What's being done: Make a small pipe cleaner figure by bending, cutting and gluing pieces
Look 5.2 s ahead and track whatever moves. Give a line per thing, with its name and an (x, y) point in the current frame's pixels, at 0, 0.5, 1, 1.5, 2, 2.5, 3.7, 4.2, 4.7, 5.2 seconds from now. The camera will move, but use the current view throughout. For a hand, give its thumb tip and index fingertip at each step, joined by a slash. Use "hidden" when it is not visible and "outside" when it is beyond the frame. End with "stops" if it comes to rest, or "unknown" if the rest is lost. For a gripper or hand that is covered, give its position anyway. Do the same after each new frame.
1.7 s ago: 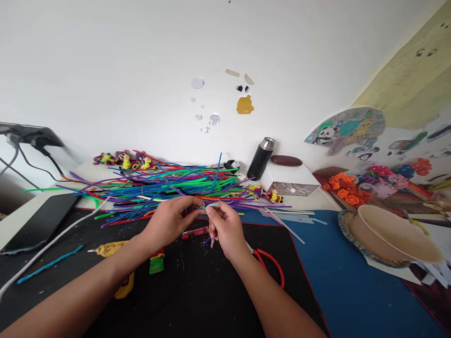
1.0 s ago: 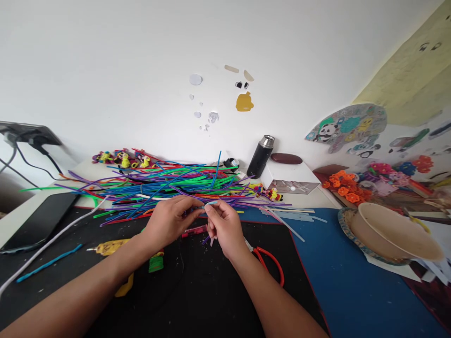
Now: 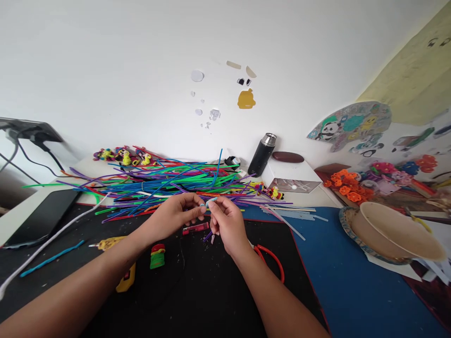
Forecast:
left hand: (210, 207)/(206, 210) (209, 209)/(202, 213) (209, 211)/(201, 213) (210, 211)/(202, 215) (207, 207)/(199, 211) (206, 201)/(198, 206) (203, 199)/(199, 205) (207, 208)/(201, 208) stops
right hand: (208, 200)/(210, 206) (208, 202)/(207, 201) (206, 205)/(204, 205) (206, 207)/(203, 208) (207, 207)/(201, 203) (205, 208)/(198, 200) (208, 201)/(206, 204) stops

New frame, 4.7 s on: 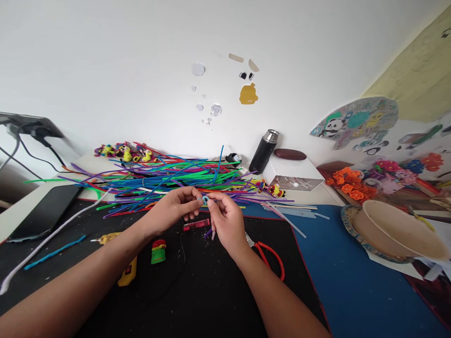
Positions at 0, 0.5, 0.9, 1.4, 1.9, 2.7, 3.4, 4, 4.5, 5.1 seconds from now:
left hand: (208, 203)/(201, 203) (210, 202)/(202, 204) (208, 204)/(201, 206) (208, 203)/(201, 204) (208, 203)/(201, 206) (204, 195)/(200, 203) (203, 199)/(198, 208) (202, 199)/(197, 203) (204, 199)/(195, 207) (204, 198)/(193, 207)

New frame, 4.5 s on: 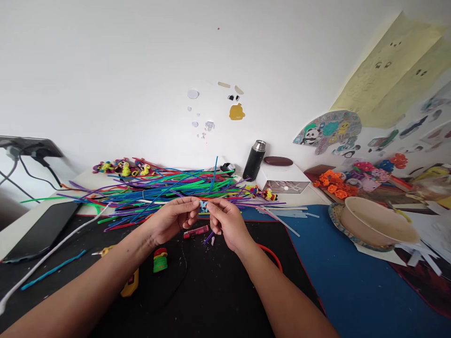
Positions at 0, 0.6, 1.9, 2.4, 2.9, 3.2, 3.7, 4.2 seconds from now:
left hand: (203, 202)/(195, 211) (203, 201)/(193, 212) (209, 208)/(206, 205) (206, 204)/(200, 209) (208, 207)/(202, 211) (207, 206)/(202, 210) (207, 204)/(201, 209) (198, 193)/(201, 199)

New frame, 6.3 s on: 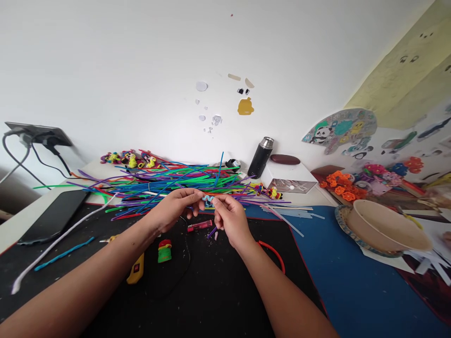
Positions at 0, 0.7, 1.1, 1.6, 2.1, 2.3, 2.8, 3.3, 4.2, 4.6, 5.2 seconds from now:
left hand: (208, 193)/(203, 205) (210, 198)/(206, 204) stops
right hand: (212, 197)/(212, 202) (211, 199)/(211, 204) (209, 199)/(209, 204) (208, 202)/(209, 207) (207, 206)/(209, 203) (208, 205)/(209, 203) (209, 205)/(209, 203) (211, 205)/(208, 206) (209, 206)/(207, 205) (211, 205)/(205, 208) (211, 203)/(209, 205)

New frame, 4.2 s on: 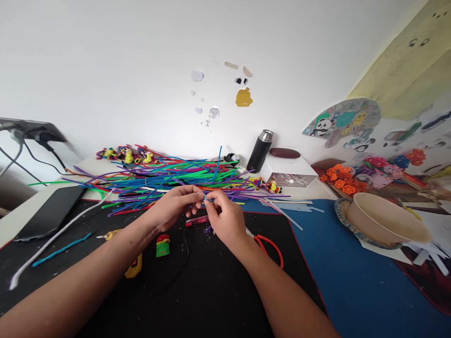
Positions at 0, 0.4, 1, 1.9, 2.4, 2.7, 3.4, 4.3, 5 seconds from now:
right hand: (207, 201)/(205, 199) (208, 200)/(203, 203) (208, 197)/(207, 200) (213, 193)/(213, 195) (210, 195)/(209, 197) stops

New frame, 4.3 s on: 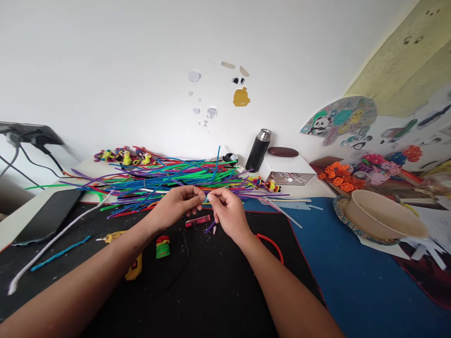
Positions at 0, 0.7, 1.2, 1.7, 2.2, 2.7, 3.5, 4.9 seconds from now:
left hand: (210, 197)/(204, 202) (211, 198)/(202, 202) (211, 197)/(203, 203) (211, 197)/(204, 202) (203, 187)/(198, 198) (203, 190)/(197, 201) (202, 186)/(196, 197) (198, 182)/(199, 193)

